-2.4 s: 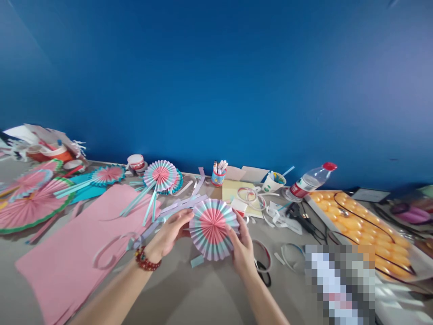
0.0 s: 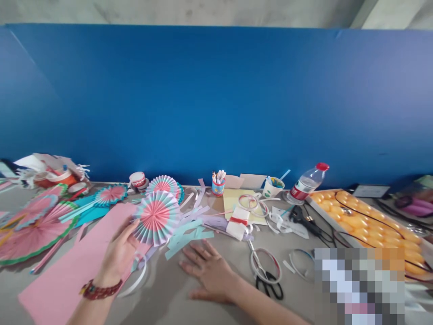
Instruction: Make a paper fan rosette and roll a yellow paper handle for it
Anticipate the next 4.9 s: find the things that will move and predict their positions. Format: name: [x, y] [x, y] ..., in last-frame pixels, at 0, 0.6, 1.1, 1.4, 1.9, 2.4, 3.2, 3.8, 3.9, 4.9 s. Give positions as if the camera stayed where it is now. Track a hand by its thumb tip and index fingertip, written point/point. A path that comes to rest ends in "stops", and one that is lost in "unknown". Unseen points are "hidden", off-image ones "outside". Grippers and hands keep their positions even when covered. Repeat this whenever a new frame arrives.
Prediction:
pink, blue and lilac paper rosette: [156, 218] [182, 231] [190, 222] [189, 226] stops
left hand: [141, 221]/[140, 216] [168, 229]/[169, 224] [182, 220]/[179, 212] [179, 230]/[175, 213] [198, 282]/[206, 281] [196, 282]/[206, 282] [200, 281]/[208, 281] [228, 250]/[234, 243] [241, 236]/[245, 222] [248, 222]/[253, 213]
right hand: [189, 298]/[180, 263] [196, 255]/[194, 234] [266, 225]/[260, 221] [262, 221]/[258, 221] [263, 221]/[259, 223] [263, 216]/[262, 217] [260, 220]/[258, 223] [261, 218]/[262, 223] [260, 220]/[261, 223] [272, 224]/[267, 224]

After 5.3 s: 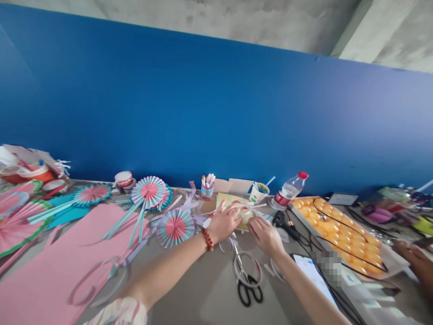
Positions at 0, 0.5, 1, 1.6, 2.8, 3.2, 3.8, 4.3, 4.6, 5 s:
yellow paper sheet: [234, 209] [239, 219] [224, 216] [259, 219] [194, 302] [192, 298] [192, 286] [191, 282] stops
white pack with red band: hidden [222, 210] [217, 207] [212, 204] [207, 209] stops
left hand: [237, 222]/[241, 220] [234, 226]/[238, 229] [215, 194]/[217, 199] [215, 206]/[213, 195] [168, 310]/[170, 314] [170, 284]/[170, 272] outside/[197, 297] outside/[194, 296] outside/[193, 295] outside/[192, 294]
right hand: [250, 226]/[247, 226] [250, 230]/[239, 216] [245, 233]/[245, 214] [269, 226]/[268, 221] [222, 319]/outside [219, 282]/[216, 284] [216, 279]/[215, 283] stops

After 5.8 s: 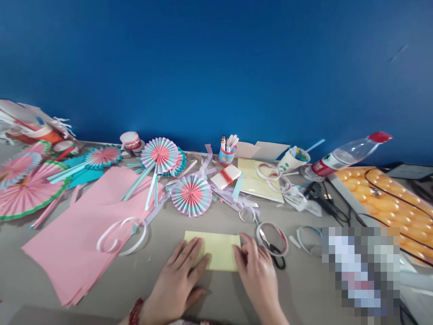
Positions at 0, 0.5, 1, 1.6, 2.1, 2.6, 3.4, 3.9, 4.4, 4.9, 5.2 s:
yellow paper sheet: [213, 251] [213, 250] [212, 251] [212, 251] [212, 252] [211, 252] [208, 259] [211, 242] [214, 241] [214, 248] [213, 241]
left hand: [200, 281]/[212, 256] [200, 280]/[211, 256] [199, 280]/[211, 257] [200, 303]/[217, 264] [201, 306]/[214, 268] [171, 291]/[185, 269] [202, 286]/[212, 241] [201, 247]/[211, 228] [206, 257]/[212, 226] [198, 235]/[201, 221] [192, 225]/[191, 230]
right hand: [238, 246]/[239, 238] [239, 247]/[235, 249] [240, 247]/[236, 248] [235, 261]/[225, 252] [235, 282]/[222, 270] [251, 289]/[238, 272] [219, 267]/[216, 234] [217, 250]/[216, 226] [223, 240]/[222, 225] [236, 244]/[229, 236] [241, 241]/[233, 236]

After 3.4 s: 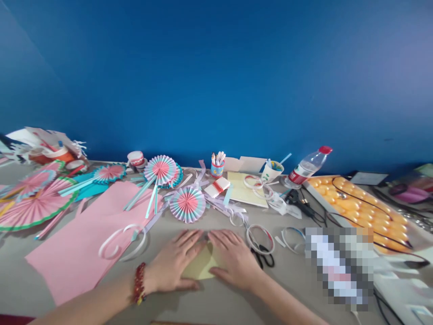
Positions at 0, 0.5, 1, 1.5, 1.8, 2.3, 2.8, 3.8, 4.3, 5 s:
yellow paper sheet: [204, 261] [206, 247] [209, 245] [208, 248] [208, 241] [212, 244] [209, 239] [212, 242] [209, 258] [200, 255]
lilac craft knife: [220, 208] [220, 208] [220, 208] [220, 208] [220, 208] [220, 208] [220, 208] [217, 206] [228, 203] [248, 253]
left hand: [198, 287]/[207, 243] [198, 253]/[206, 232] [202, 260]/[206, 229] [194, 236]/[196, 224] [189, 227]/[188, 233] [192, 233]/[194, 237] [192, 240]/[193, 244] [193, 242]/[200, 232] [185, 240]/[198, 239] [184, 240]/[194, 236]
right hand: [214, 270]/[211, 237] [212, 255]/[210, 231] [217, 245]/[216, 229] [227, 241]/[221, 235] [231, 238]/[225, 235] [232, 238]/[229, 227] [230, 243]/[225, 244] [225, 213]/[221, 210] [242, 207]/[240, 206] [263, 265]/[256, 260]

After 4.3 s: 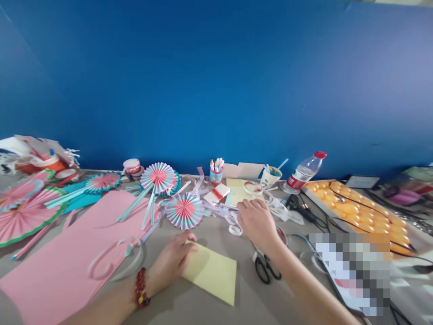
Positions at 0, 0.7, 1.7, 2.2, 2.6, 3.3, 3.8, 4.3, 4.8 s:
yellow paper sheet: [210, 272] [201, 268] [192, 266] stops
lilac craft knife: [229, 209] [252, 263] [242, 285] [240, 290] [239, 289] [237, 290] [236, 295] [231, 295] [226, 294]
left hand: [184, 252]/[198, 251] [183, 252]/[193, 247] outside/[221, 284] outside/[221, 286] outside/[221, 283] outside/[220, 282] unknown
right hand: [243, 213]/[240, 212] [270, 277]/[261, 271] [260, 293]/[246, 283] [263, 298]/[248, 289] [270, 302]/[247, 286] [267, 301]/[247, 290] [265, 309]/[244, 294] [258, 310]/[240, 295] [254, 310]/[235, 296]

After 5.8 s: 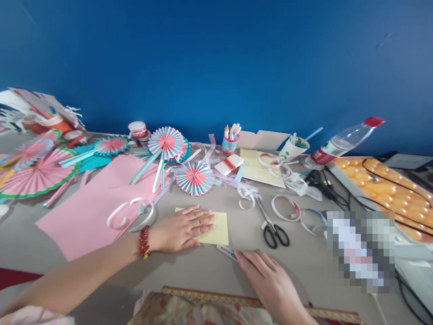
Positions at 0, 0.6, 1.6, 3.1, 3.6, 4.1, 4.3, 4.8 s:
lilac craft knife: [229, 254] [221, 252] [208, 252] [202, 251] [194, 250] [187, 270] [239, 219] [259, 228]
left hand: [203, 247]/[219, 227] [201, 253]/[218, 227] [200, 261]/[218, 227] [196, 233]/[211, 219] unknown
right hand: [254, 267]/[237, 253] [245, 265]/[229, 252] [226, 265]/[215, 252] [219, 262]/[209, 252] [208, 260]/[201, 252] [209, 269]/[199, 261] [252, 233]/[241, 220] [226, 247]/[221, 229]

